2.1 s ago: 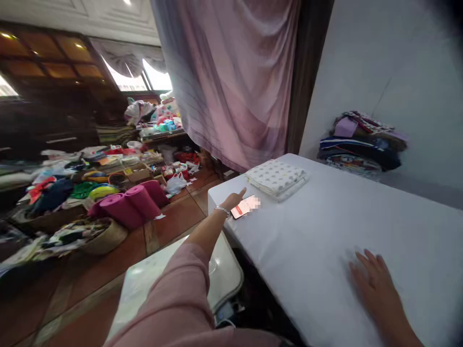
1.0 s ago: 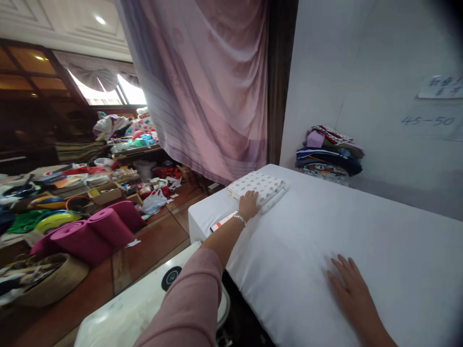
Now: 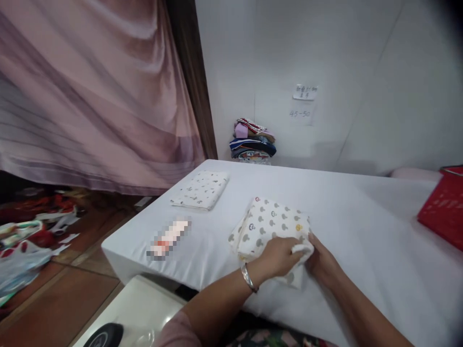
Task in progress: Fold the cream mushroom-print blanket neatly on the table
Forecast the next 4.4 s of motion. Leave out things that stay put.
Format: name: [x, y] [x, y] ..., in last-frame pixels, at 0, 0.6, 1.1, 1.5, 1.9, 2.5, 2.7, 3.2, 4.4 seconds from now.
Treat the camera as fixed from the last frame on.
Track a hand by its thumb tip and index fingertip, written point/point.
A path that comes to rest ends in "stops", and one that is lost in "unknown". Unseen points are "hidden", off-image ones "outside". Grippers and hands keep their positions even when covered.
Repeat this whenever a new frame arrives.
cream mushroom-print blanket: [272, 229] [285, 255] [301, 228] [299, 231] [296, 235] [312, 228] [309, 248] [310, 246] [322, 253]
left hand: [306, 256]/[306, 255] [339, 220]/[335, 216] [259, 226]/[257, 221] [260, 231]/[255, 219] [261, 237]/[262, 226] [316, 281]/[321, 274] outside [301, 306]/[297, 313] [228, 164]/[233, 166]
right hand: [307, 232]/[295, 229] [320, 236]/[329, 211] [357, 213]/[348, 211] [353, 223]/[351, 219] [318, 210]/[311, 207] [387, 252]/[392, 248] [380, 279]/[368, 274] [385, 248]/[382, 244] outside

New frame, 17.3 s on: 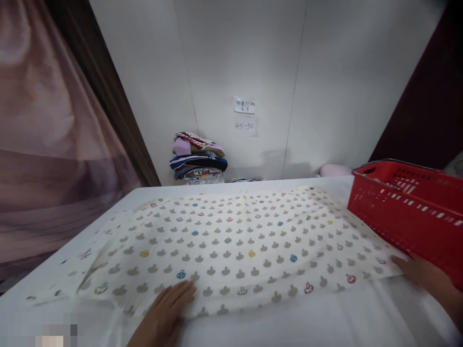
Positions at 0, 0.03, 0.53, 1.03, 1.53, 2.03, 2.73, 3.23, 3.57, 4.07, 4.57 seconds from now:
cream mushroom-print blanket: [237, 246] [237, 245] [248, 262] [257, 298] [252, 281] [252, 271] [252, 268] [253, 267] [252, 277] [251, 297] [233, 314]
left hand: [169, 322]/[194, 291] [167, 321]/[193, 291] [133, 344]/[160, 321] [187, 310]/[195, 290] [236, 217]/[237, 213] [234, 208]/[235, 209] [227, 210]/[230, 204] [231, 210]/[227, 210] [228, 219]/[226, 221] [175, 244]/[172, 248] unknown

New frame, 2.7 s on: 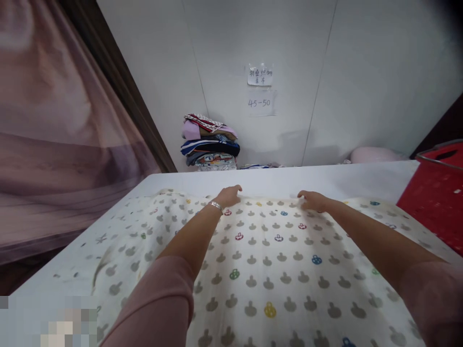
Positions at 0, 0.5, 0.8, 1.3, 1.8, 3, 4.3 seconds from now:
cream mushroom-print blanket: [264, 265] [266, 266] [264, 281] [262, 311] [241, 327] outside outside
left hand: [238, 200]/[241, 193] [241, 201]/[238, 200] [237, 213]/[235, 214] [174, 242]/[173, 245] unknown
right hand: [303, 206]/[298, 199] [309, 204]/[314, 206] [324, 210]/[325, 211] [363, 238]/[362, 239] [411, 276]/[403, 275] [459, 343]/[436, 325] [458, 320]/[429, 302]

